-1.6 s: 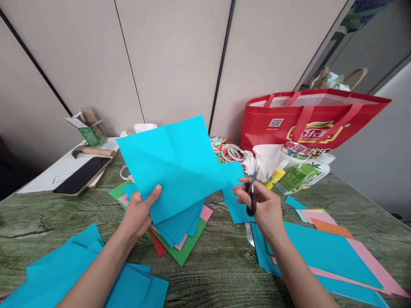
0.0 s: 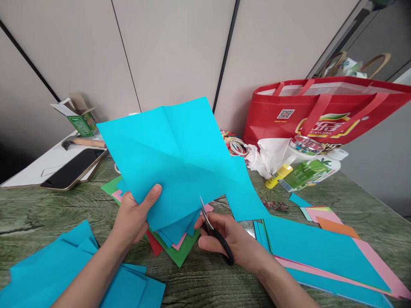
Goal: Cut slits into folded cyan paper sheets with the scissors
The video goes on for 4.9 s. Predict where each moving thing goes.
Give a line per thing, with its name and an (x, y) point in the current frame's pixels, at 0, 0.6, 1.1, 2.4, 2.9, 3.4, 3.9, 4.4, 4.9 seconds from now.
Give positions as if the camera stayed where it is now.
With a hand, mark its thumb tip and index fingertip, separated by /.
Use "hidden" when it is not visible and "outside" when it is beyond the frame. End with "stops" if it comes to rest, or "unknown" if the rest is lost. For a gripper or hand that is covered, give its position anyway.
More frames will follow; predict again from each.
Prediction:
creased cyan paper sheet: (171, 161) (171, 160) (172, 162) (173, 164) (172, 163) (172, 163) (173, 164) (178, 165) (178, 166)

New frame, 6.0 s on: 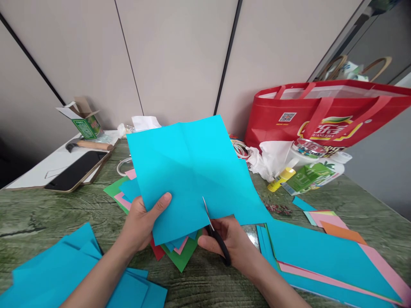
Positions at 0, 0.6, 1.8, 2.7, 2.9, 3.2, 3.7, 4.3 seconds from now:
creased cyan paper sheet: (187, 175) (187, 175) (177, 183) stops
right hand: (199, 242)/(204, 239) (199, 239)/(205, 241) (201, 241)/(195, 225) (201, 239)/(196, 230) stops

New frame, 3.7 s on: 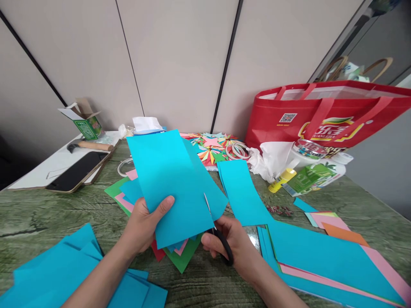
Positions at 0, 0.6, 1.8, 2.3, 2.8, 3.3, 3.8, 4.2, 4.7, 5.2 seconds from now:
creased cyan paper sheet: (178, 186) (177, 185) (152, 175) (193, 196) (196, 186) (194, 195) (199, 198) (182, 181) (174, 170) (184, 179)
black-handled scissors: (215, 229) (215, 228) (224, 236) (245, 202) (251, 198) (247, 200) (259, 198) (253, 208) (215, 233) (215, 229)
left hand: (171, 196)/(167, 179) (171, 196)/(166, 178) (158, 185)/(149, 169) (170, 204)/(169, 181) (170, 193)/(173, 182) (169, 194)/(170, 181) (173, 193)/(176, 184) (164, 185)/(163, 177) (158, 183)/(155, 173) (170, 190)/(166, 185)
right hand: (201, 240)/(200, 235) (203, 238)/(198, 233) (223, 255)/(212, 242) (230, 202)/(229, 190) (236, 197)/(237, 189) (232, 200)/(232, 190) (242, 193)/(249, 194) (246, 210)/(238, 197) (215, 249)/(199, 210) (208, 247)/(194, 233)

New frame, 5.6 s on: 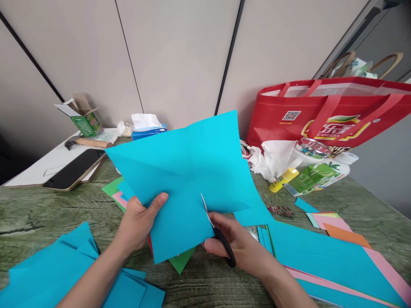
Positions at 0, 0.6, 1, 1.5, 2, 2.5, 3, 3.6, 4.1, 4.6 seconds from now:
right hand: (207, 247)/(194, 222) (204, 248)/(192, 221) (201, 247)/(190, 219) (202, 247)/(192, 227) (199, 246)/(200, 240) (200, 247)/(198, 234) (203, 247)/(197, 225) (201, 249)/(198, 230) (200, 245)/(201, 234) (200, 245)/(200, 233)

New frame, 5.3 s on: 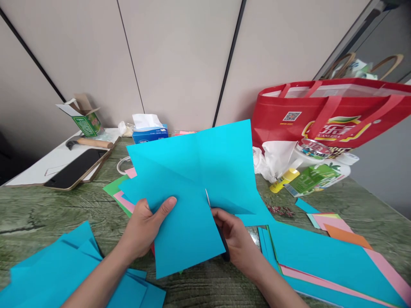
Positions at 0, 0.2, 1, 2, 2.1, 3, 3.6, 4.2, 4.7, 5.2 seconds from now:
creased cyan paper sheet: (197, 187) (197, 187) (196, 190) (196, 195) (197, 195) (194, 203) stops
black-handled scissors: (217, 226) (217, 226) (217, 225) (216, 225) (216, 225) (216, 226) (216, 226) (216, 226) (216, 226) (214, 217)

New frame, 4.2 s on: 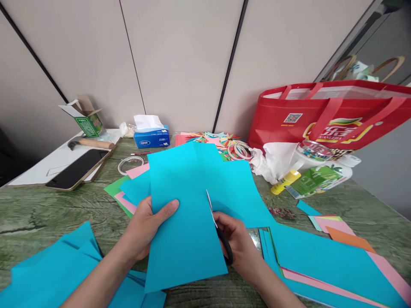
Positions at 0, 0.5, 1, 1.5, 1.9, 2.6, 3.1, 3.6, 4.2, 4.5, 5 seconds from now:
creased cyan paper sheet: (195, 205) (195, 206) (194, 205) (187, 210) (191, 207) (189, 217) (190, 218) stops
black-handled scissors: (217, 228) (217, 227) (215, 219) (210, 231) (214, 225) (213, 229) stops
left hand: (177, 201)/(180, 191) (178, 201)/(180, 190) (177, 202)/(177, 187) (174, 197)/(177, 187) (176, 198)/(179, 188) (176, 201)/(178, 187) (177, 201)/(177, 185) stops
right hand: (204, 243)/(199, 225) (206, 241)/(199, 225) (204, 235)/(199, 224) (195, 247)/(194, 223) (203, 231)/(205, 207) (199, 247)/(194, 220) (201, 249)/(196, 224) (201, 249)/(197, 227) (205, 250)/(200, 230) (203, 247)/(200, 230) (207, 243)/(200, 233)

